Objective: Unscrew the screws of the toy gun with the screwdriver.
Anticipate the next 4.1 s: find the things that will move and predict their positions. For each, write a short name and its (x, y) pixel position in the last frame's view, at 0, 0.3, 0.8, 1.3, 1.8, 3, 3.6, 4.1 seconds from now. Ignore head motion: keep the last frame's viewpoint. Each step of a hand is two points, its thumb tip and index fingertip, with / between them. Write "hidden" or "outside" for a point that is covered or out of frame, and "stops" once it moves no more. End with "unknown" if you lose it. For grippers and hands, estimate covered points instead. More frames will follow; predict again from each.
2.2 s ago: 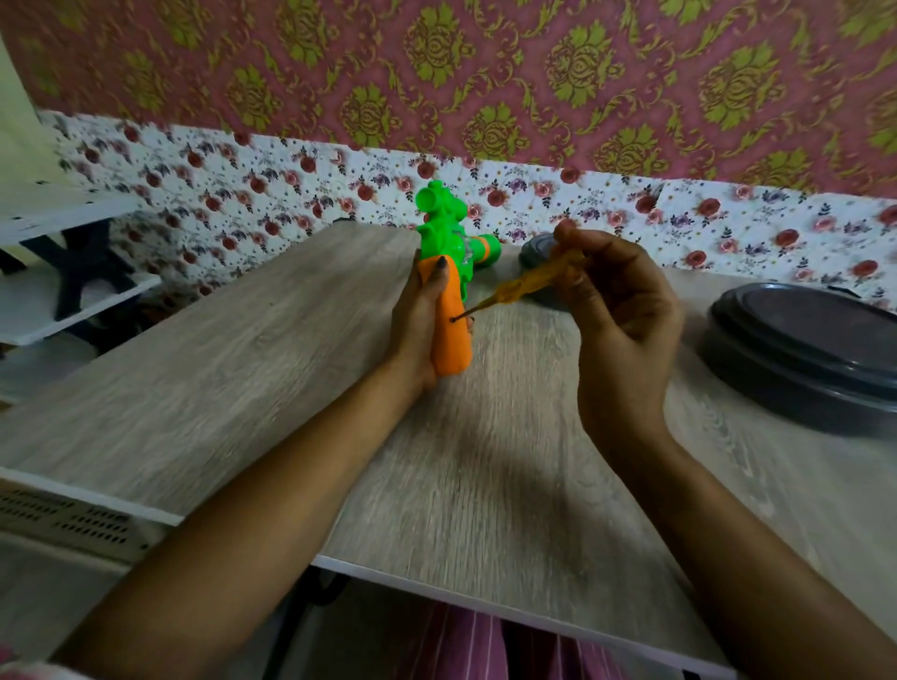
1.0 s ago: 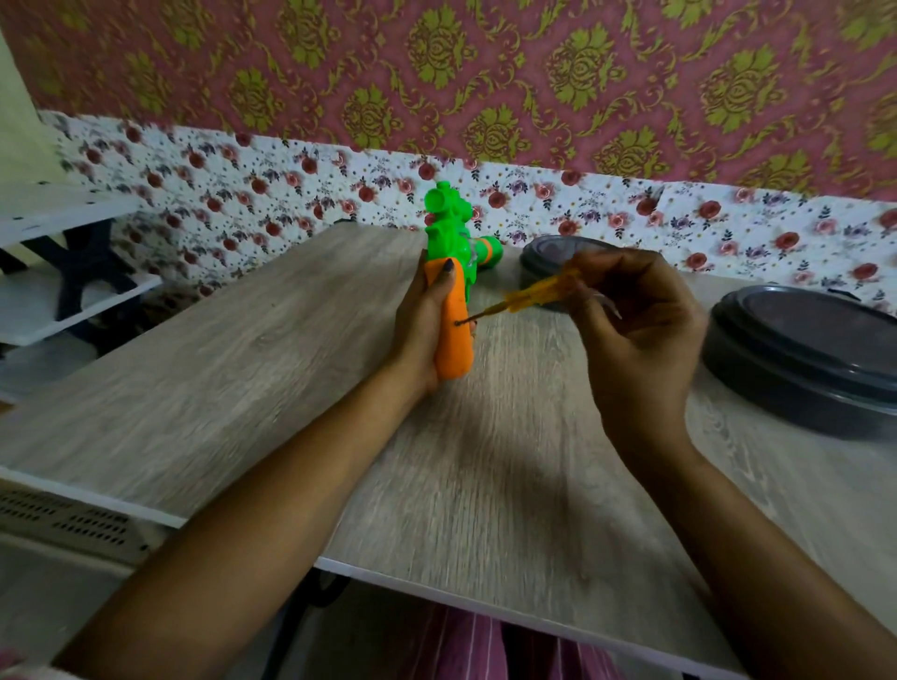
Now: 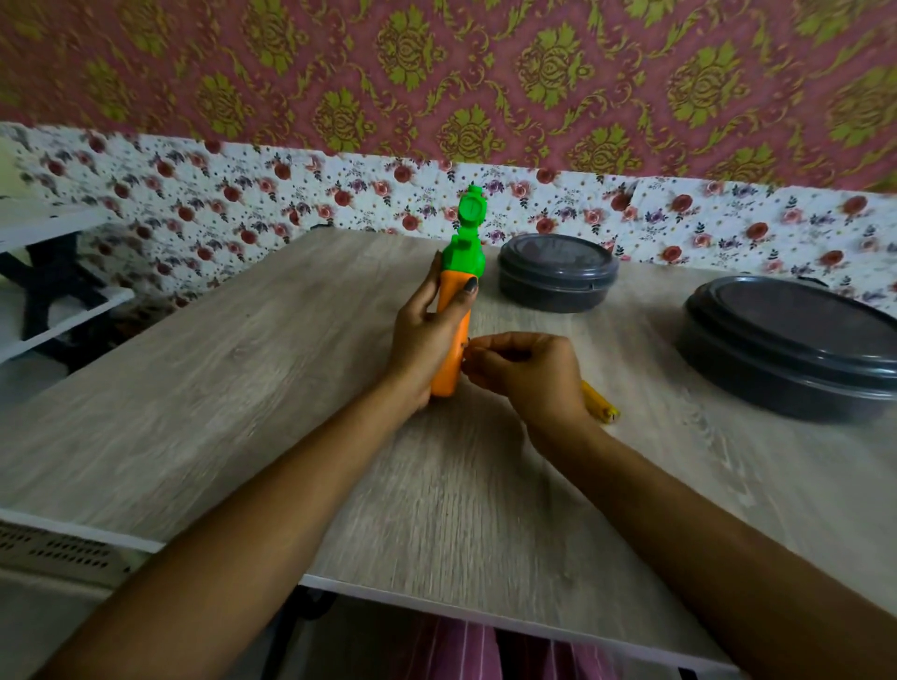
green and orange toy gun: (461, 280) (461, 280) (468, 284) (455, 280) (440, 274) (437, 276) (431, 281) (432, 283)
left hand: (477, 283)/(459, 264) (479, 284)/(457, 260) (482, 291)/(452, 255) (471, 282)/(444, 257) (449, 273)/(423, 256) (437, 275)/(438, 273) (424, 277)/(438, 292) (421, 277)/(440, 292)
right hand: (473, 354)/(465, 351) (470, 351)/(461, 345) (470, 352)/(464, 352) (472, 346)/(462, 327) (487, 334)/(475, 311) (609, 367)/(589, 343) (613, 356)/(600, 354) (619, 354)/(619, 354)

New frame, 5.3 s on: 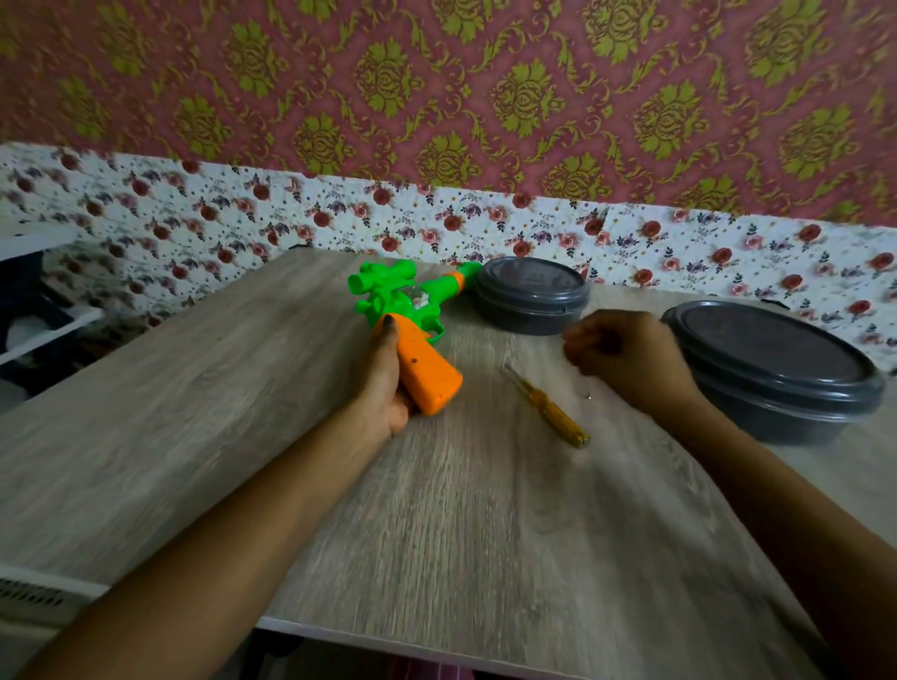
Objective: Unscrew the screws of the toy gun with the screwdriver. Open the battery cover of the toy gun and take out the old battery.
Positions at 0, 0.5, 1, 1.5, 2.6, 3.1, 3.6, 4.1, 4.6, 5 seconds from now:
green and orange toy gun: (411, 317) (412, 311) (419, 309) (409, 303) (397, 303) (396, 303) (386, 300) (375, 303) (395, 290) (456, 297)
yellow screwdriver: (549, 408) (549, 408) (549, 408) (549, 408) (476, 380) (473, 382) (466, 372) (458, 350) (504, 388) (535, 404)
orange battery cover: (429, 365) (419, 367) (350, 374) (283, 380) stops
copper and black AA battery: hidden hidden (439, 363) (432, 361) (400, 370) (400, 369) (390, 361) (387, 334) (405, 359) (460, 349)
left hand: (398, 317)/(416, 332) (426, 345)/(426, 338) (335, 334)/(334, 315) (418, 300)/(395, 306) (417, 351)/(359, 276) (417, 350)/(359, 276) (398, 344)/(347, 279) (385, 326)/(356, 295) (415, 336)/(357, 261) (463, 340)/(447, 259)
right hand: (570, 352)/(561, 333) (418, 408)/(429, 375) (432, 406)/(449, 357) (425, 408)/(433, 359) (470, 382)/(462, 373) (468, 388)/(458, 367) (462, 374)/(451, 359) (458, 352)/(450, 346) (500, 382)/(502, 363) (438, 387)/(431, 376)

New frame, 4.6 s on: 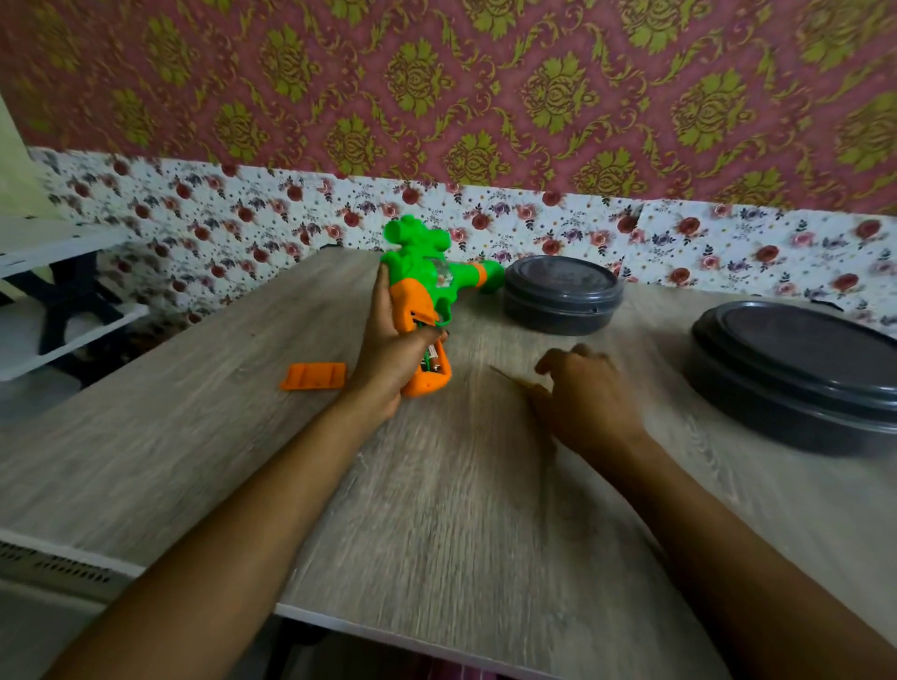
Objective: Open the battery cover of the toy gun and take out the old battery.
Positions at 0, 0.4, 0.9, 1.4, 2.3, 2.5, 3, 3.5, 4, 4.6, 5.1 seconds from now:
green and orange toy gun: (423, 289) (484, 296) (434, 293) (424, 299) (429, 294) (431, 294) (434, 294) (426, 291) (421, 296) (441, 295) (415, 297)
yellow screwdriver: (533, 388) (565, 406) (565, 406) (565, 406) (494, 379) (495, 384) (490, 385) (489, 380) (491, 373) (495, 381) (486, 368)
copper and black AA battery: (432, 358) (487, 348) (562, 336) hidden hidden hidden hidden hidden hidden hidden hidden
copper and black AA battery: hidden hidden (443, 363) (430, 367) hidden hidden hidden hidden hidden hidden (415, 350)
left hand: (443, 335)/(386, 259) (491, 340)/(475, 257) (447, 329)/(400, 267) (432, 341)/(407, 284) (430, 341)/(400, 276) (432, 341)/(402, 274) (437, 340)/(407, 273) (429, 339)/(400, 276) (429, 336)/(407, 286) (454, 346)/(416, 274) (422, 329)/(404, 284)
right hand: (528, 382)/(530, 363) (464, 386)/(458, 375) (558, 350)/(561, 314) (558, 365)/(560, 347) (486, 378)/(471, 359) (488, 374)/(473, 364) (483, 384)/(474, 376) (482, 378)/(472, 370) (482, 363)/(476, 351) (486, 382)/(478, 369) (472, 370)/(472, 353)

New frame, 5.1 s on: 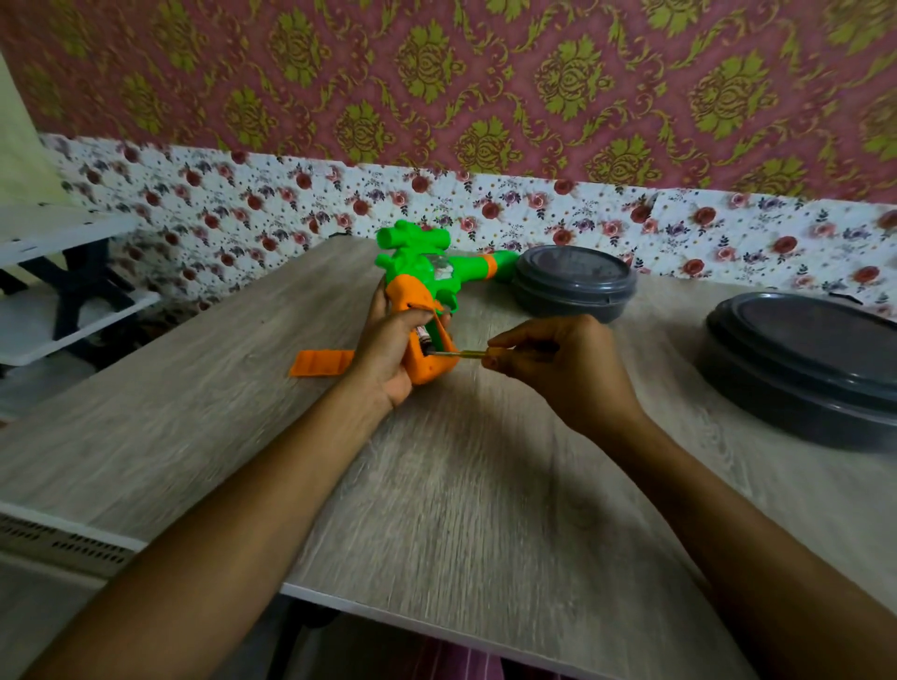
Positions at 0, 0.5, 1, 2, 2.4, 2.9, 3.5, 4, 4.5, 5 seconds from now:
green and orange toy gun: (425, 285) (417, 286) (470, 279) (429, 276) (460, 273) (506, 297) (416, 291) (407, 294) (391, 312) (370, 314)
yellow screwdriver: (496, 356) (524, 327) (532, 352) (547, 396) stops
copper and black AA battery: (425, 338) (428, 335) (453, 369) (601, 351) (599, 355) stops
copper and black AA battery: hidden hidden hidden hidden hidden (486, 358) (623, 348) (621, 355) stops
left hand: (432, 318)/(414, 271) (431, 308)/(413, 279) (474, 325)/(444, 239) (439, 306)/(406, 254) (458, 298)/(432, 241) (503, 332)/(498, 268) (412, 306)/(421, 292) (406, 305)/(409, 301) (385, 321)/(377, 316) (360, 335)/(361, 336)
right hand: (483, 358)/(483, 341) (524, 315)/(518, 317) (487, 350)/(486, 337) (618, 355)/(610, 341) (535, 335)/(518, 325) (464, 372)/(454, 361) (634, 346)/(630, 339) (508, 338)/(508, 317) (411, 391)/(414, 366) (407, 391)/(404, 360)

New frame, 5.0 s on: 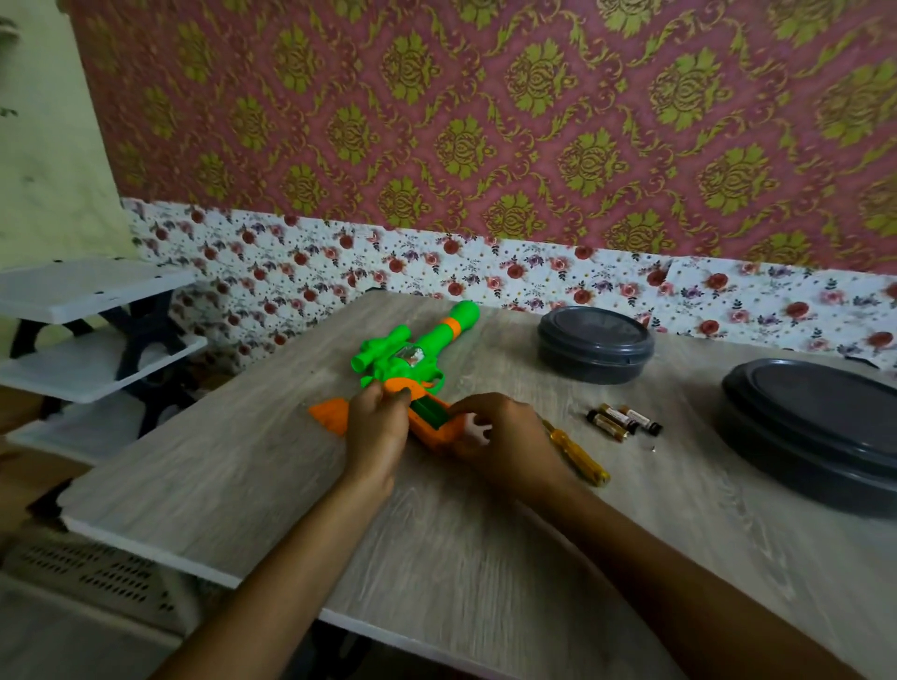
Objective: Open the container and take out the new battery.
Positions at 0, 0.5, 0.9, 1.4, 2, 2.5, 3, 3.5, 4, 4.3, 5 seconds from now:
large round translucent container: (813, 461) outside outside outside (892, 551) outside outside outside outside outside outside
large round dark gray lid: (821, 409) outside outside outside (852, 497) (889, 489) outside (886, 478) outside outside (766, 392)
left hand: (405, 390)/(409, 393) (716, 426)/(707, 376) (784, 408)/(762, 379) (799, 433)/(763, 433) (812, 438)/(776, 423) outside outside outside outside outside (696, 386)/(697, 380)
right hand: (448, 443)/(444, 414) (769, 434)/(779, 396) outside/(873, 461) (887, 472)/(881, 407) (826, 467)/(832, 453) outside outside outside outside outside outside

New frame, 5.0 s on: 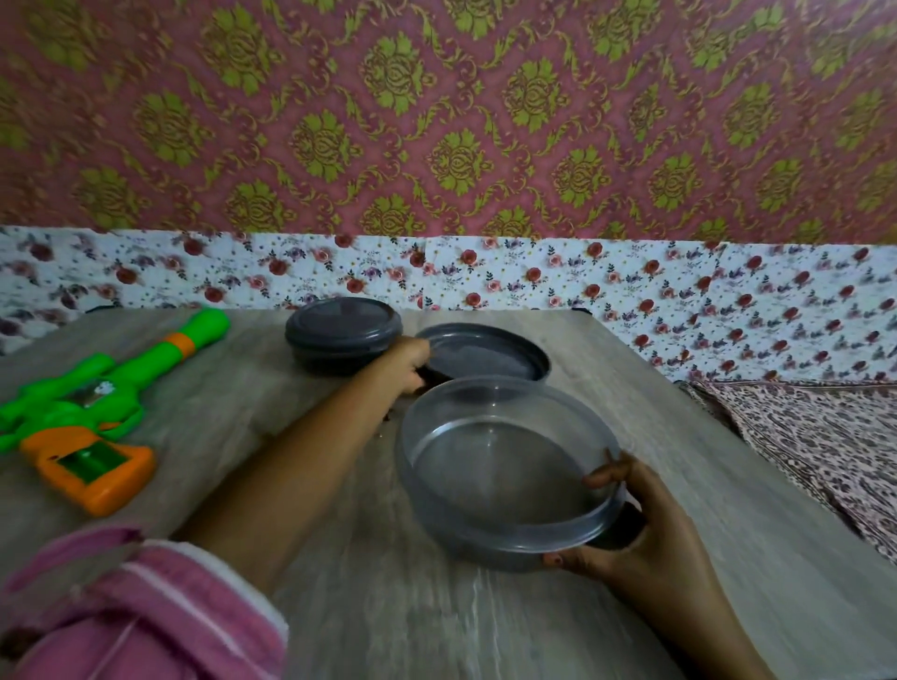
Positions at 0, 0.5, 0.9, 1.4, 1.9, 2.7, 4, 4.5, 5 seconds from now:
copper and black AA battery: hidden hidden (409, 355) (510, 478) (510, 478) (510, 478) (510, 478) (510, 478) hidden
large round translucent container: (509, 474) (502, 480) (501, 482) (504, 486) (502, 482) (504, 481) (503, 479) (503, 481) (520, 491)
large round dark gray lid: (476, 356) (474, 361) (474, 361) (474, 361) (474, 361) (474, 361) (477, 360) (503, 236) (522, 445)
left hand: (431, 360)/(438, 354) (403, 415)/(400, 396) (430, 367)/(435, 328) (519, 421)/(525, 386) (386, 404)/(381, 372) (405, 391)/(404, 368) (438, 384)/(439, 398) (465, 261)/(457, 223) (452, 364)/(462, 358)
right hand: (546, 560)/(578, 476) (547, 588)/(577, 489) (544, 578)/(577, 487) (546, 578)/(578, 488) (546, 582)/(577, 487) (550, 585)/(578, 488) (541, 570)/(574, 482) (591, 495)/(627, 398) (605, 379)/(595, 375)

